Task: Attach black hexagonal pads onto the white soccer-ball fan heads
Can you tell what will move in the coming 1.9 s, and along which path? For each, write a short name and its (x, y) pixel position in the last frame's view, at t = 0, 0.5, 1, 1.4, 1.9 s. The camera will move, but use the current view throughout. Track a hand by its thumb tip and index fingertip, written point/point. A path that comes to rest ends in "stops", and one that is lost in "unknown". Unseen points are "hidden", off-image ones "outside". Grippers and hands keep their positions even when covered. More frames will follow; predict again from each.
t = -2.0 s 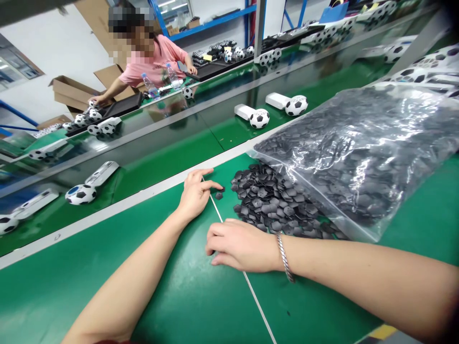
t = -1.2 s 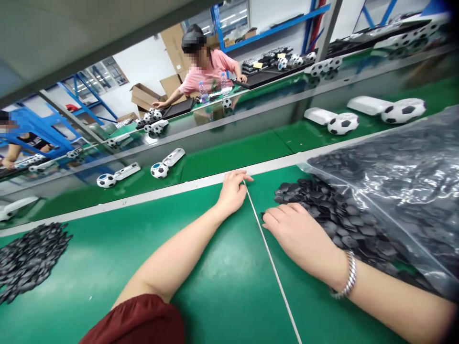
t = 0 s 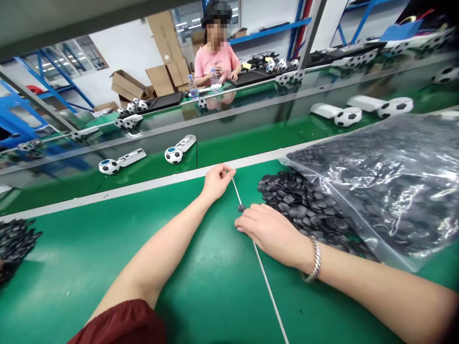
right hand: (240, 228)/(241, 231) (240, 230)/(239, 234) (239, 234)/(240, 236) (239, 233)/(243, 235) (237, 237)/(240, 237)

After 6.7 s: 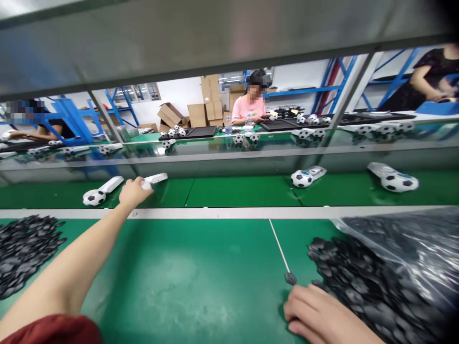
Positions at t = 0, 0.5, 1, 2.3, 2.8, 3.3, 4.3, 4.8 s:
white soccer-ball handheld fan: (151, 181) (182, 232) (208, 229) (264, 306) (265, 302) (262, 298) (257, 279) (259, 286)
black hexagonal pad: (290, 278) (293, 275) hidden hidden (280, 323) (279, 319) (253, 296) (257, 308)
left hand: (153, 188)/(143, 181) (176, 259)/(180, 228) (197, 257)/(211, 229) outside/(271, 263) (297, 343)/(279, 275) (280, 326)/(271, 269) (264, 320)/(273, 262) outside/(273, 264)
right hand: (289, 316)/(290, 325) (289, 321)/(287, 318) (297, 304)/(289, 303) (300, 342)/(303, 339) (286, 339)/(283, 285) (303, 291)/(294, 263) (313, 301)/(301, 299) (287, 339)/(275, 334)

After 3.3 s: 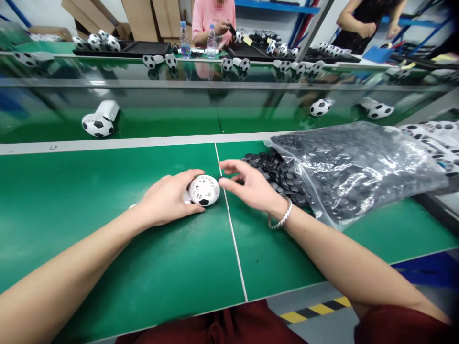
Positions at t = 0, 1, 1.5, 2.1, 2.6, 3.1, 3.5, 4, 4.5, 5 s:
white soccer-ball handheld fan: (194, 193) (192, 183) (188, 183) (190, 183) (189, 180) (193, 183) (197, 184) stops
black hexagonal pad: (204, 203) (187, 193) (185, 196) (186, 196) (184, 193) hidden hidden hidden hidden hidden
black hexagonal pad: hidden (219, 182) hidden hidden (197, 198) (196, 206) (192, 206) stops
left hand: (204, 205)/(205, 175) (194, 205)/(206, 170) (210, 211)/(206, 171) (207, 206)/(205, 177) (206, 204)/(202, 175) (208, 215)/(210, 181) (209, 214)/(214, 183) (204, 215)/(215, 187) (212, 209)/(216, 184) (211, 208)/(216, 180)
right hand: (220, 180)/(220, 166) (224, 183)/(217, 183) (200, 204)/(195, 206) (200, 202)/(202, 175) (199, 197)/(202, 178) (238, 182)/(239, 183) (236, 177)/(231, 179) (214, 203)/(210, 204) (209, 205)/(211, 186) (208, 205)/(211, 199)

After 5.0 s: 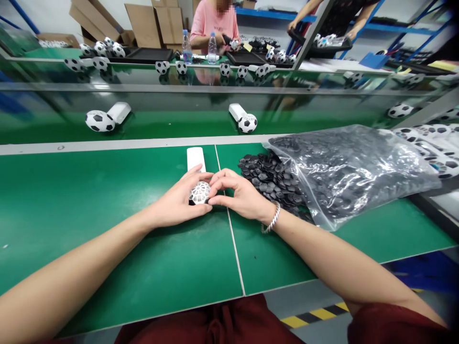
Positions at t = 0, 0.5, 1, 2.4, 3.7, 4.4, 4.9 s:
white soccer-ball handheld fan: (198, 181) (200, 179) (202, 183) (211, 181) (210, 181) (185, 160) (199, 169)
black hexagonal pad: (207, 201) (207, 201) (207, 206) (189, 199) hidden hidden hidden
left hand: (211, 206)/(215, 179) (210, 205)/(214, 181) (214, 215)/(210, 186) (210, 203)/(209, 184) (208, 197)/(207, 180) (162, 151)/(180, 157) (204, 194)/(197, 165)
right hand: (208, 203)/(211, 197) (207, 201)/(215, 191) (243, 164)/(240, 162) (206, 197)/(209, 199) (204, 191)/(212, 182) (216, 190)/(213, 179) (217, 189)/(214, 169)

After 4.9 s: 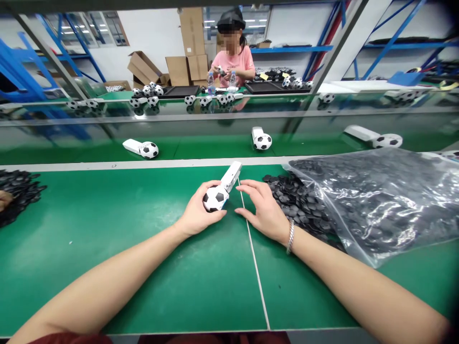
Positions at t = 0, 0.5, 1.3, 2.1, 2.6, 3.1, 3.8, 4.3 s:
white soccer-ball handheld fan: (223, 188) (218, 191) (223, 204) (234, 194) (232, 196) stops
left hand: (227, 212)/(221, 185) (199, 165)/(208, 175) (219, 203)/(228, 185) (238, 236)/(225, 179) (237, 242)/(224, 180) (226, 248)/(225, 181) (231, 237)/(225, 179) (235, 237)/(227, 181)
right hand: (238, 208)/(237, 189) (233, 222)/(236, 187) (227, 232)/(227, 194) (237, 214)/(233, 192) (237, 218)/(229, 195) (236, 222)/(227, 198) (237, 245)/(236, 180) (235, 243)/(235, 182)

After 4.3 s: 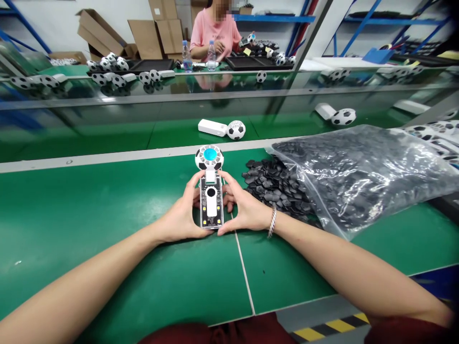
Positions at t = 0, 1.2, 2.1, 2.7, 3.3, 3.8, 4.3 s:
white soccer-ball handheld fan: (210, 188) (211, 188) (210, 188) (210, 184) (207, 181) (208, 188) (213, 200)
left hand: (218, 230)/(207, 171) (217, 231)/(207, 172) (217, 233)/(208, 172) (218, 227)/(203, 167) (212, 206)/(200, 166) (209, 221)/(213, 179) (228, 244)/(214, 191)
right hand: (218, 237)/(216, 171) (218, 236)/(215, 173) (219, 235)/(215, 171) (218, 229)/(215, 170) (215, 224)/(215, 170) (219, 230)/(215, 172) (242, 228)/(212, 177)

